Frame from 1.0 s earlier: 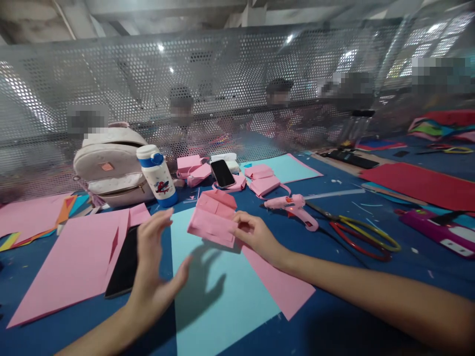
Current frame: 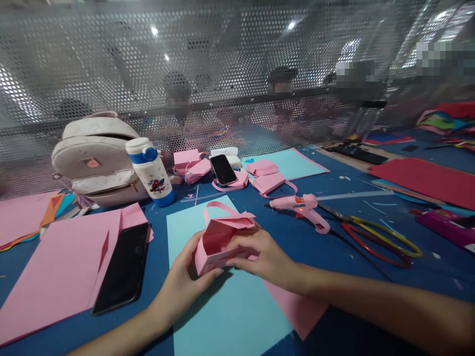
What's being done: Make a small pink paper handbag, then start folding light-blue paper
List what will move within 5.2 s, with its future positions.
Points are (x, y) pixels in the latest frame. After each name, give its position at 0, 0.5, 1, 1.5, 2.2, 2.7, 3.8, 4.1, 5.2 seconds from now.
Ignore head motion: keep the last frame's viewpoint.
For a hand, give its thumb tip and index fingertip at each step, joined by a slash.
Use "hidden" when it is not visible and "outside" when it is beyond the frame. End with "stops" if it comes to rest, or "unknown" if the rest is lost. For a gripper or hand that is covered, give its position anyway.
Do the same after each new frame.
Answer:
small pink paper handbag: (223, 243) (224, 231) (221, 237) (222, 241) (226, 245) (228, 246) (221, 235) (221, 233) (220, 229)
left hand: (222, 265)/(215, 233) (215, 252)/(210, 225) (230, 272)/(191, 215) (223, 270)/(195, 218) (222, 274)/(206, 225) (225, 274)/(207, 228) (226, 260)/(194, 212) (227, 258)/(195, 211) (221, 255)/(193, 212)
right hand: (224, 262)/(226, 257) (227, 246)/(229, 249) (225, 253)/(223, 240) (225, 271)/(214, 245) (225, 269)/(225, 263) (228, 262)/(221, 257) (227, 246)/(225, 246) stops

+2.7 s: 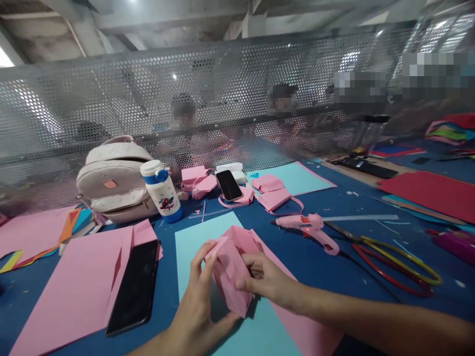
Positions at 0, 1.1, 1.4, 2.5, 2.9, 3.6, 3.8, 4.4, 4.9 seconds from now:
small pink paper handbag: (235, 269) (227, 257) (228, 255) (227, 250) (225, 250) (228, 253) (230, 249) (240, 237) (236, 239)
left hand: (232, 298)/(214, 251) (233, 284)/(201, 233) (234, 281)/(202, 231) (228, 278)/(200, 233) (226, 278)/(200, 231) (228, 280)/(203, 236) (226, 281)/(211, 243) (222, 275)/(225, 251) (217, 268)/(222, 248)
right hand: (235, 287)/(228, 280) (234, 269)/(232, 269) (234, 269)/(234, 271) (234, 272)/(233, 271) (231, 273)/(229, 273) (233, 268)/(238, 278) (236, 260)/(239, 273) (238, 253)/(241, 270) (235, 256)/(240, 270)

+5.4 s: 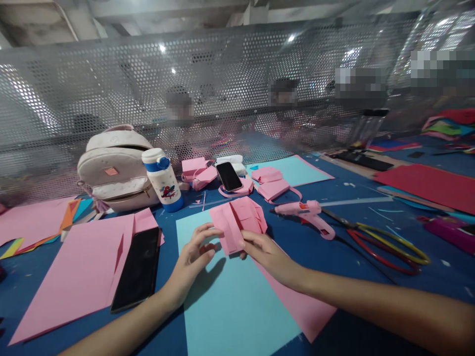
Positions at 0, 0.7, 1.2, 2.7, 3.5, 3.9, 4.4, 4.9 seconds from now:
left hand: (216, 246)/(222, 234) (215, 254)/(216, 222) (208, 260)/(228, 239) (208, 255)/(222, 230) (208, 259)/(233, 243) (210, 256)/(219, 225) (209, 254)/(219, 225) (210, 261)/(234, 249)
right hand: (235, 239)/(239, 253) (235, 240)/(244, 257) (238, 237)/(245, 254) stops

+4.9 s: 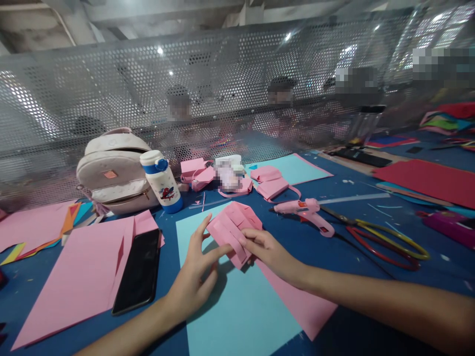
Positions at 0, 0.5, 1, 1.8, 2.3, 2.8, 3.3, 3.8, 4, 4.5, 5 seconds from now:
small pink paper handbag: (235, 232) (233, 234) (235, 236) (239, 247) (239, 247) (238, 246) (240, 247) (238, 244) (239, 245) (245, 249) (245, 252)
left hand: (210, 261)/(234, 249) (216, 262)/(228, 248) (225, 263)/(213, 225) (227, 272)/(227, 237) (227, 272)/(227, 238) (227, 273)/(226, 237) (228, 271)/(228, 237) (227, 270)/(224, 235) (229, 271)/(225, 235) (228, 269)/(238, 251) (229, 272)/(238, 251)
right hand: (238, 238)/(247, 251) (235, 252)/(229, 247) (235, 264)/(228, 245) (236, 266)/(239, 266) (236, 259)/(235, 258) (236, 248)/(230, 250) (237, 253)/(233, 252) (235, 252)/(230, 246) (235, 253)/(231, 243) (237, 243)/(228, 239) (241, 239)/(234, 242)

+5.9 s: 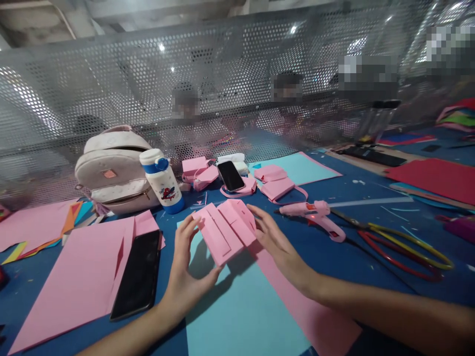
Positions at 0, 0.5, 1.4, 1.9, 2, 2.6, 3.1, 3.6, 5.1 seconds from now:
small pink paper handbag: (226, 230) (231, 238) (223, 235) (214, 246) (214, 248) (211, 247) (204, 253) (206, 248) (206, 239)
left hand: (217, 257)/(200, 221) (225, 264)/(216, 231) (222, 260)/(227, 238) (202, 252)/(210, 249) (201, 252)/(208, 240) (203, 242)/(209, 228) (198, 243)/(211, 240) (203, 268)/(215, 259) (205, 258)/(213, 257)
right hand: (255, 228)/(249, 207) (249, 242)/(238, 215) (239, 254)/(233, 215) (235, 266)/(229, 226) (234, 260)/(227, 227) (233, 246)/(221, 226) (244, 265)/(229, 263) (288, 271)/(279, 277) (242, 230)/(253, 234)

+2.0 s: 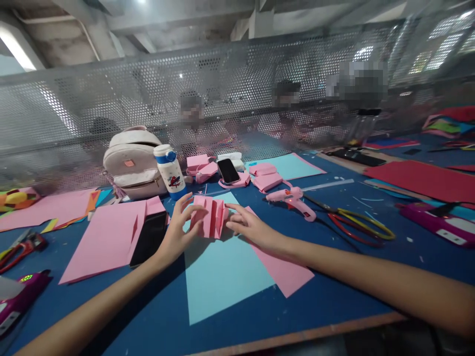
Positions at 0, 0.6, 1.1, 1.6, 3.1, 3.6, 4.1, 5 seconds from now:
pink hot glue gun: (292, 198) (292, 198) (292, 198) (292, 198) (292, 198) (292, 198) (292, 198) (254, 203)
left hand: (200, 219)/(206, 212) (201, 209)/(207, 201) (198, 213)/(208, 213) (201, 232)/(210, 225) (203, 226)/(209, 225) (202, 225)/(209, 224) (203, 226)/(212, 225) (209, 223)/(219, 224)
right hand: (224, 222)/(221, 205) (222, 209)/(216, 200) (231, 229)/(221, 229) (263, 232)/(258, 239) (229, 198)/(238, 204) (290, 213)/(294, 222) (311, 205)/(307, 206) (253, 205)/(254, 223)

